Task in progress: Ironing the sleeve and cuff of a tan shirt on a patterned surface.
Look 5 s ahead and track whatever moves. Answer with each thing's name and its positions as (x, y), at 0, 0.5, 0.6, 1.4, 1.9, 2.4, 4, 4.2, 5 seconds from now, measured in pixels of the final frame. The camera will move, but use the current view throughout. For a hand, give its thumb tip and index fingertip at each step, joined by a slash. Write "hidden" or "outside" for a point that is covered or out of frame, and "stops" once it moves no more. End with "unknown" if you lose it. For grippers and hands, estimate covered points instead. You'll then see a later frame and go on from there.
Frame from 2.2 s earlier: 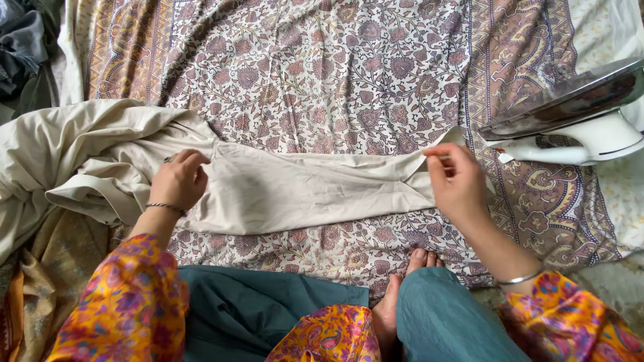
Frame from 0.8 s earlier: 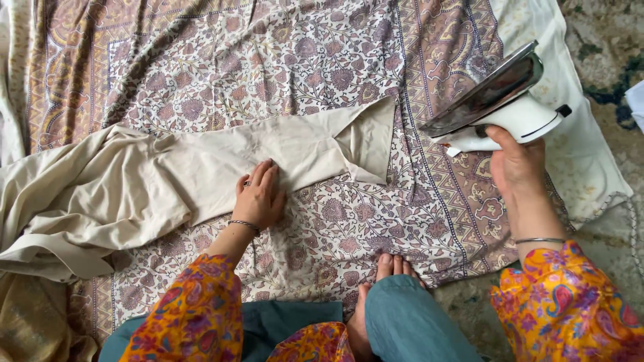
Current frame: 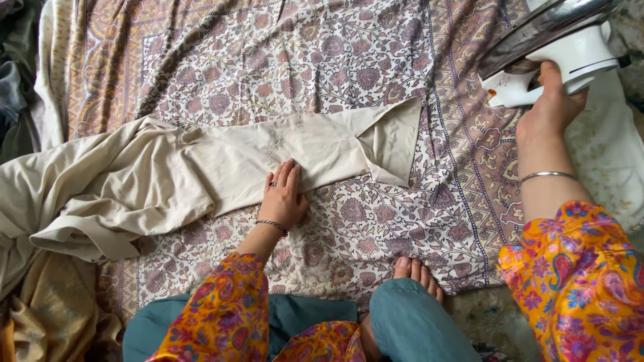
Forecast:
tan long-sleeved shirt: (191, 176) (191, 176) (186, 181) (188, 212) (191, 213) (180, 156) (140, 159) (136, 51) (217, 186)
white and chrome clothes iron: (548, 55) (520, 98) stops
left hand: (303, 198)/(296, 166) (282, 198)/(284, 174) (275, 196)/(275, 175) (347, 222)/(355, 206) (234, 221)/(212, 262) (87, 157)/(93, 161) (51, 121)/(56, 122) unknown
right hand: (546, 64)/(564, 57) (428, 140)/(428, 146) (407, 140)/(410, 149) (368, 151)/(408, 128) (378, 144)/(391, 147) (517, 140)/(520, 134) (534, 156)/(536, 159) (546, 120)/(549, 122) (530, 191)/(536, 184)

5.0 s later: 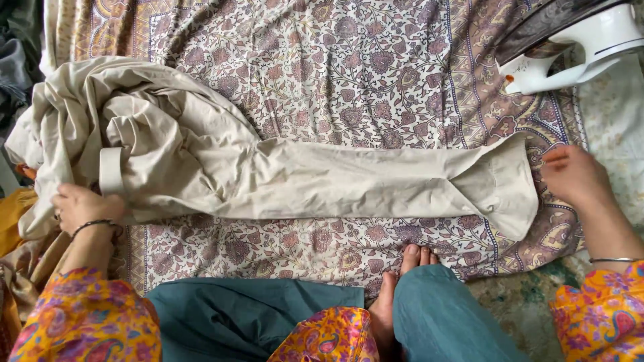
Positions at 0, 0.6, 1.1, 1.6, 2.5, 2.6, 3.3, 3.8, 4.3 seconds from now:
tan long-sleeved shirt: (221, 171) (229, 156) (243, 154) (254, 153) (252, 165) (252, 162) (244, 159) (230, 157) (232, 158)
left hand: (111, 195)/(82, 185) (301, 147)/(303, 142) (312, 115)/(309, 112) (373, 162)/(367, 129) (244, 153)/(232, 134) (231, 148)/(225, 131) (224, 118)/(222, 99) (202, 172)/(195, 170) (268, 219)/(262, 207)
right hand: (540, 169)/(546, 162) (470, 153)/(471, 147) (476, 120)/(478, 116) (504, 158)/(512, 168) (524, 164)/(531, 163) (527, 160)/(531, 160) (526, 160)/(534, 158) (526, 158)/(536, 156) (526, 166)/(530, 182)

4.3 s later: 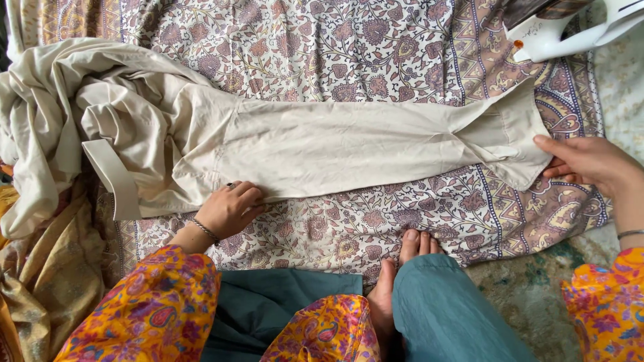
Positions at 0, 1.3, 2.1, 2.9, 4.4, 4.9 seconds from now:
tan long-sleeved shirt: (221, 146) (230, 155) (245, 139) (247, 135) (249, 130) (240, 155)
left hand: (263, 209)/(257, 198) (249, 220)/(252, 216) (399, 120)/(394, 120) (400, 106)/(399, 105) (261, 145)/(228, 127) (358, 180)/(354, 171)
right hand: (542, 139)/(546, 157) (548, 176)/(551, 172) (506, 131)/(507, 121) (509, 116)/(508, 109) (559, 132)/(560, 129) (431, 146)/(415, 134)

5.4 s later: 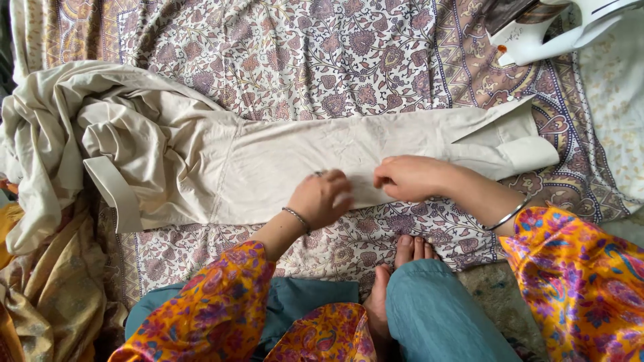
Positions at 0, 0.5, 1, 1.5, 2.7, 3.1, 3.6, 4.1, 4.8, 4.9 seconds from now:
tan long-sleeved shirt: (223, 166) (223, 166) (223, 166) (223, 166) (174, 153) (177, 155) (165, 145) (196, 171) stops
white and chrome clothes iron: (553, 25) (553, 25) (553, 25) (542, 12) (152, 140) (109, 146) (146, 173) (163, 216) (72, 256) (48, 270)
left hand: (347, 198)/(341, 190) (345, 189)/(338, 181) (310, 148)/(288, 118) (246, 128)/(250, 109) (231, 115)/(230, 113) (233, 110)/(231, 108) (182, 162)/(175, 159) (213, 222)/(220, 228) (209, 229)/(217, 228) (209, 229)/(217, 229)
right hand: (388, 188)/(378, 185) (374, 180)/(364, 171) (447, 142)/(453, 122) (550, 14)/outside (294, 154)/(324, 130) (265, 144)/(297, 123) (231, 140)/(261, 115) (244, 161)/(268, 132) (216, 189)/(253, 167) (212, 200)/(249, 176)

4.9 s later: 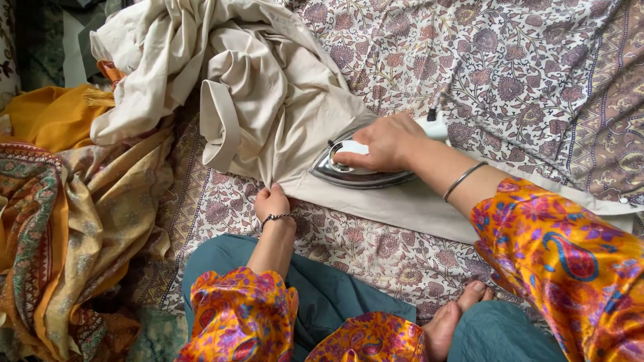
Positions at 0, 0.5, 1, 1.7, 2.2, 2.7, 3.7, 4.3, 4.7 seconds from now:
tan long-sleeved shirt: (292, 126) (291, 120) (287, 120) (293, 123) (294, 120) (292, 124) (301, 125) stops
white and chrome clothes iron: (374, 156) (352, 171) (387, 126) (361, 161) (353, 168) (394, 134) (412, 172) (474, 199) (428, 204)
left hand: (275, 183)/(281, 186) (270, 178)/(268, 181) (286, 176)/(284, 189) (283, 184)/(279, 191) (279, 184)/(277, 191) (293, 179)/(294, 204) stops
right hand: (338, 160)/(368, 154) (317, 201)/(342, 176) (349, 137)/(379, 121) (319, 184)/(344, 167) (317, 197)/(338, 173) (354, 141)/(377, 121) (364, 178)/(386, 163) (439, 182)/(465, 186) (389, 204)/(408, 195)

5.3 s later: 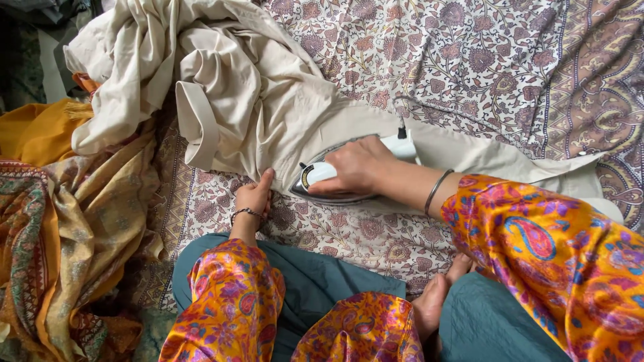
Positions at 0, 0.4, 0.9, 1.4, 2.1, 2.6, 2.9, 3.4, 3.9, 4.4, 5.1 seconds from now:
tan long-sleeved shirt: (277, 121) (278, 121) (282, 119) (278, 116) (276, 113) (278, 114) (279, 115) (275, 114) (283, 115) (287, 114) (301, 104)
white and chrome clothes iron: (354, 171) (399, 124) (363, 181) (379, 133) (373, 118) (332, 154) (349, 133) (424, 96) (372, 150) (375, 148) (379, 137)
left hand: (271, 169)/(269, 196) (272, 169)/(270, 196) (272, 169)/(269, 195) (272, 168)/(269, 193) (268, 166)/(269, 193) (267, 167)/(268, 193) (268, 168)/(268, 194) (268, 168)/(268, 194) (270, 166)/(269, 190) (270, 164)/(269, 188) (384, 127)/(376, 132)
right hand: (313, 192)/(340, 171) (355, 127)/(383, 113) (323, 206)/(348, 185) (334, 145)/(362, 127) (332, 130)/(361, 115) (297, 192)/(318, 162) (310, 166)/(333, 137) (378, 88)/(409, 83) (373, 115)/(373, 135) (456, 133)/(452, 130) (560, 133)/(582, 139)

